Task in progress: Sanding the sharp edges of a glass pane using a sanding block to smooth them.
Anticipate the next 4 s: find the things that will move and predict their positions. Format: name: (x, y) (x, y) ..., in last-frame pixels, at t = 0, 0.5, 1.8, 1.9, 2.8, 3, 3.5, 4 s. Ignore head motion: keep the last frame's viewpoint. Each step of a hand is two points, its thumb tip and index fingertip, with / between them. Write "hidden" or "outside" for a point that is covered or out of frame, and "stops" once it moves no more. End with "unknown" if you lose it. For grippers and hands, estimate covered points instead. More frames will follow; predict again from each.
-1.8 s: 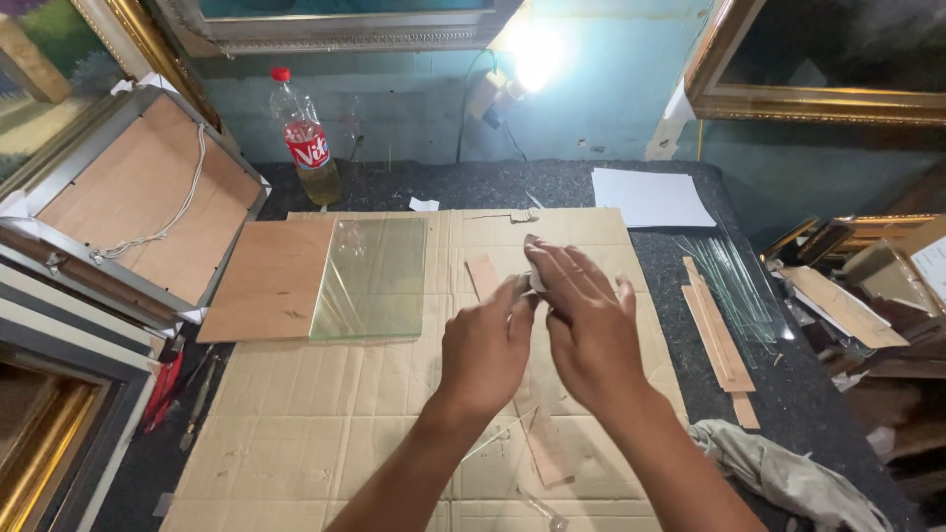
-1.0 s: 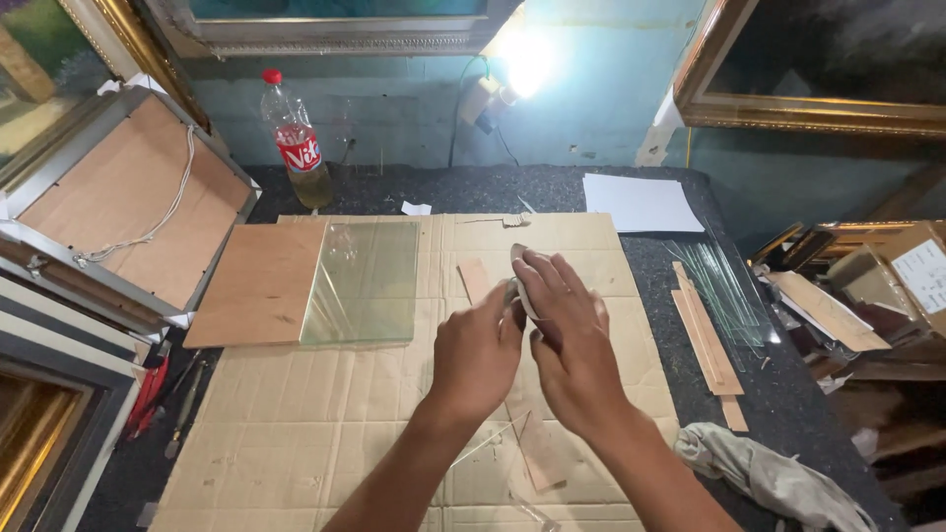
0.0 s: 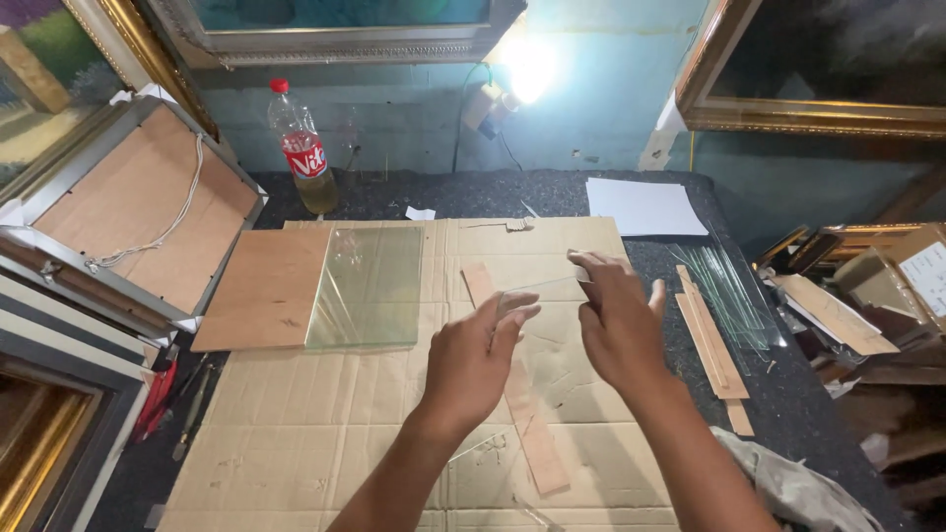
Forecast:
clear glass pane: (520, 365) (519, 363) (518, 376) (520, 377) (518, 376) (518, 375) (512, 377) (493, 384)
small sandpaper piece: (584, 278) (549, 283) (532, 311) (573, 295) (549, 280) (519, 303) (573, 278) (621, 348)
left hand: (522, 308)/(526, 293) (523, 305)/(522, 286) (532, 345)/(539, 327) (534, 325)/(532, 306) (520, 315)/(521, 299) (506, 335)/(513, 311) (504, 322)/(508, 305) (443, 358)/(451, 356)
right hand: (589, 310)/(571, 258) (562, 327)/(538, 266) (564, 348)/(517, 286) (586, 331)/(558, 270) (563, 329)/(542, 258) (544, 346)/(507, 277) (577, 317)/(569, 252) (633, 375)/(615, 353)

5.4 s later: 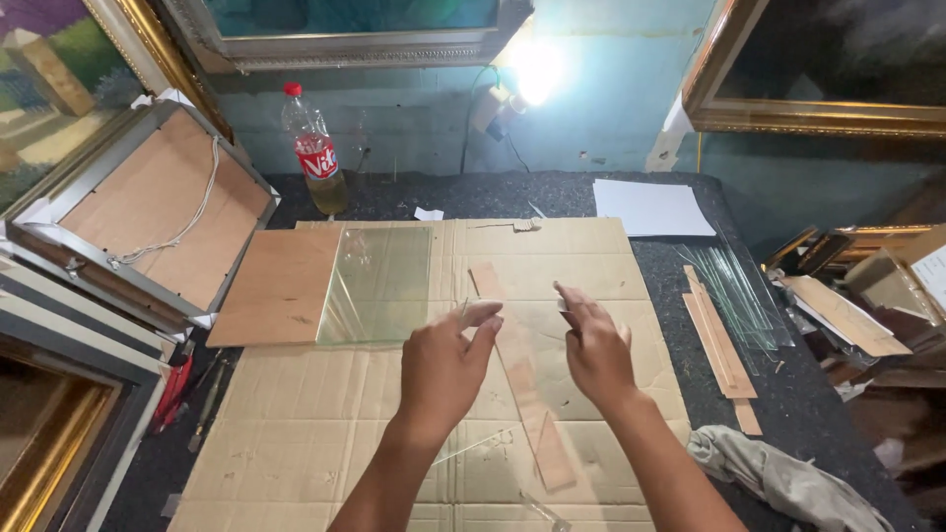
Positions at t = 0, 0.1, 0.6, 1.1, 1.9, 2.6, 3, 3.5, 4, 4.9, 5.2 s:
small sandpaper piece: (568, 306) (559, 304) (568, 304) (554, 303) (576, 305) (525, 298) (544, 296) (516, 304) (519, 301) (532, 299) (583, 308)
left hand: (489, 326)/(496, 314) (494, 319)/(498, 309) (494, 319)/(497, 307) (481, 318)/(483, 309) (493, 322)/(495, 319) (494, 313)/(500, 309) (503, 315)/(508, 308) (512, 329)/(506, 320) (515, 340)/(509, 349) (523, 314)/(518, 310) (502, 314)/(504, 308)
right hand: (578, 339)/(558, 286) (570, 335)/(546, 284) (581, 334)/(557, 284) (564, 333)/(543, 281) (581, 336)/(568, 285) (537, 336)/(505, 281) (556, 327)/(525, 274) (536, 347)/(493, 276) (544, 330)/(500, 268) (556, 342)/(517, 269) (586, 336)/(569, 283)

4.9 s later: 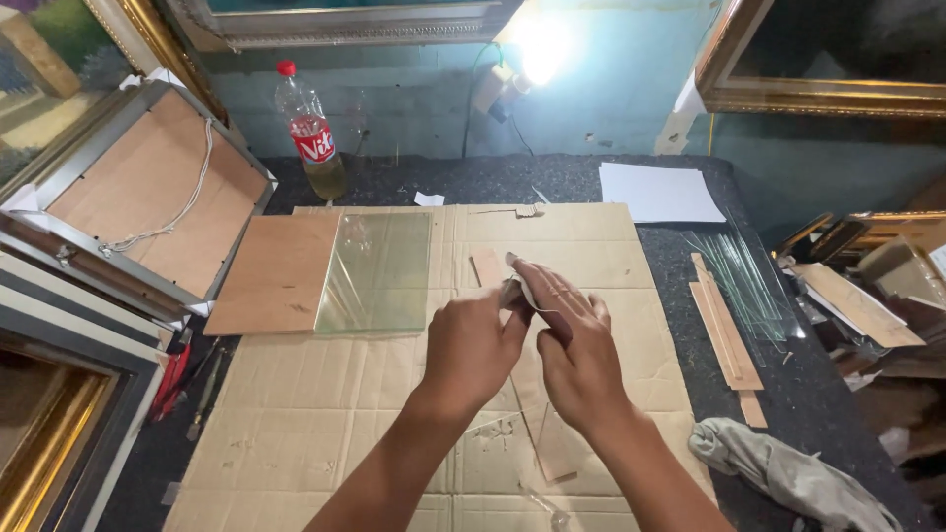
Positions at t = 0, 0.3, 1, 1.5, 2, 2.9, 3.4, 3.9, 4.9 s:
clear glass pane: (514, 361) (507, 364) (515, 368) (514, 368) (515, 368) (510, 365) (508, 366) (496, 371) (498, 358)
small sandpaper piece: (531, 296) (584, 303) (570, 299) (574, 302) (567, 304) (525, 298) (513, 299) (545, 309) (584, 303)
left hand: (521, 312)/(516, 306) (499, 312)/(502, 304) (525, 307)/(525, 303) (518, 307)/(521, 305) (521, 306)/(523, 303) (509, 310)/(510, 304) (504, 328)/(501, 322) (490, 316)/(492, 306) (494, 308)/(496, 301)
right hand: (555, 340)/(515, 264) (588, 331)/(570, 277) (575, 333)/(557, 274) (577, 334)/(559, 279) (568, 347)/(556, 275) (525, 328)/(511, 263) (521, 336)/(497, 270) (542, 337)/(543, 276) (587, 334)/(578, 280)

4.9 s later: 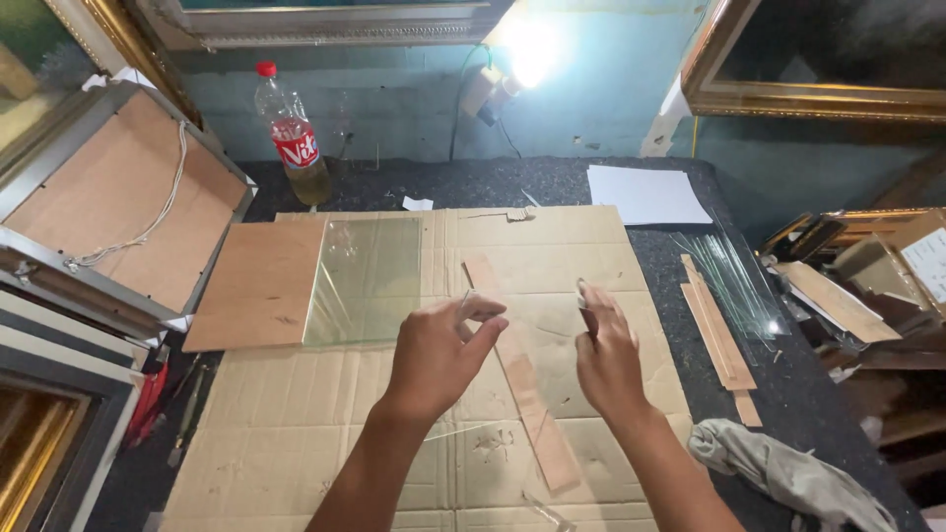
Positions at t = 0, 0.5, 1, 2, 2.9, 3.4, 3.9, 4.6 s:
small sandpaper piece: (585, 307) (576, 307) (570, 309) (530, 318) (570, 307) (590, 310) (520, 309) (566, 308)
left hand: (500, 319)/(500, 310) (495, 329)/(496, 317) (523, 325)/(520, 317) (526, 340)/(526, 318) (507, 323)/(517, 303) (503, 326)/(513, 310) (509, 332)/(507, 333) (514, 328)/(509, 320)
right hand: (589, 339)/(579, 284) (584, 340)/(564, 287) (579, 336)/(546, 292) (545, 351)/(514, 283) (576, 343)/(562, 284) (591, 332)/(581, 284) (536, 348)/(499, 280) (571, 339)/(549, 283)

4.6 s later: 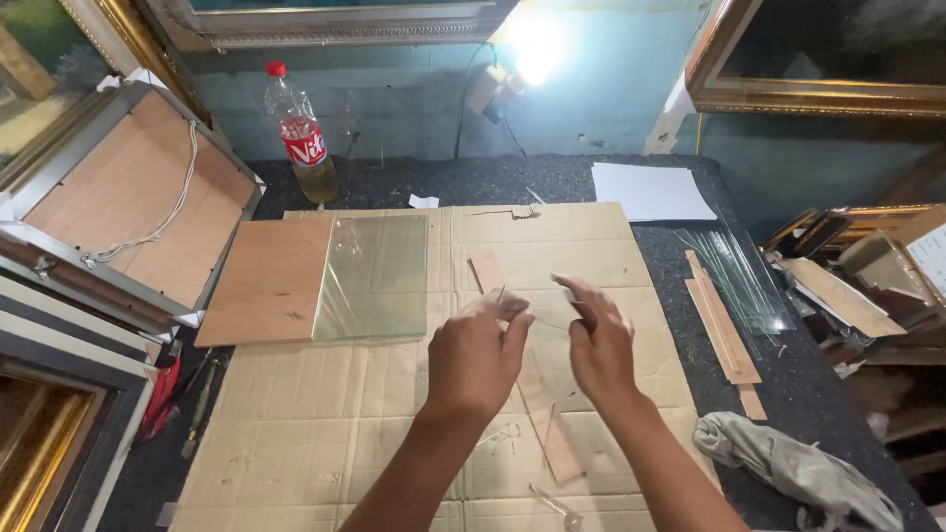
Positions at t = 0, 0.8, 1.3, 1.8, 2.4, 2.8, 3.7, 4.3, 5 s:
small sandpaper piece: (573, 301) (531, 298) (546, 304) (549, 303) (559, 303) (588, 300) (544, 310) (537, 314) (575, 309)
left hand: (523, 321)/(518, 313) (512, 319)/(520, 263) (525, 325)/(532, 308) (539, 332)/(521, 342) (492, 326)/(497, 317) (496, 332)/(498, 324) (534, 325)/(531, 318) (530, 341)/(511, 352) (527, 325)/(533, 322)
right hand: (578, 332)/(556, 277) (539, 336)/(517, 269) (560, 333)/(525, 269) (570, 342)/(538, 280) (564, 343)/(554, 277) (599, 329)/(581, 293) (561, 347)/(529, 288) (558, 351)/(517, 295) (587, 344)/(555, 279)

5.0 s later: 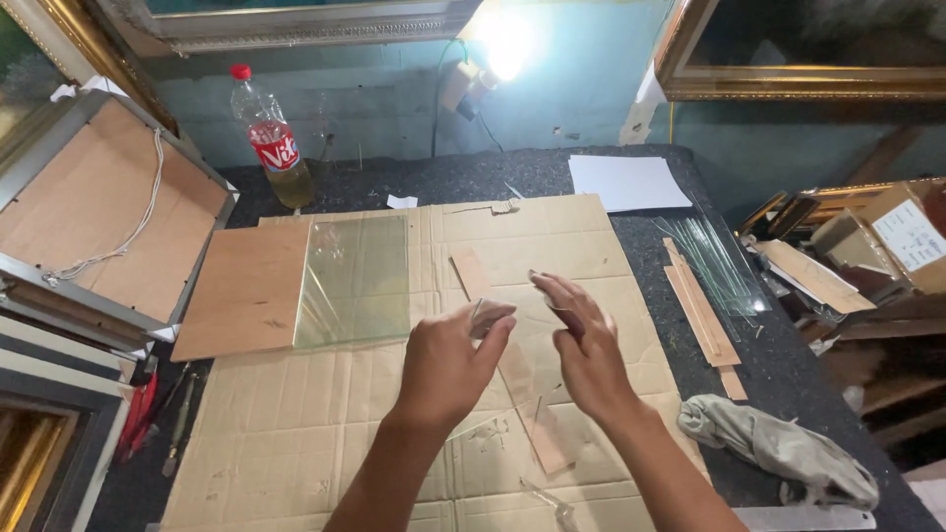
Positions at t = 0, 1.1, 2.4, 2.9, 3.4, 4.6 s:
clear glass pane: (503, 372) (508, 387) (502, 348) (509, 352) (509, 353) (501, 355)
small sandpaper piece: (553, 301) (603, 345) (573, 288) (535, 256) (487, 270) (521, 259)
left hand: (505, 320)/(512, 316) (470, 367)/(479, 364) (485, 287)/(484, 270) (498, 287)/(507, 267) (495, 298)/(494, 276) (494, 293)/(505, 278)
right hand: (567, 336)/(532, 273) (598, 365)/(609, 355) (568, 326)/(571, 248) (541, 302)/(527, 231) (506, 316)/(477, 240) (536, 295)/(519, 229)

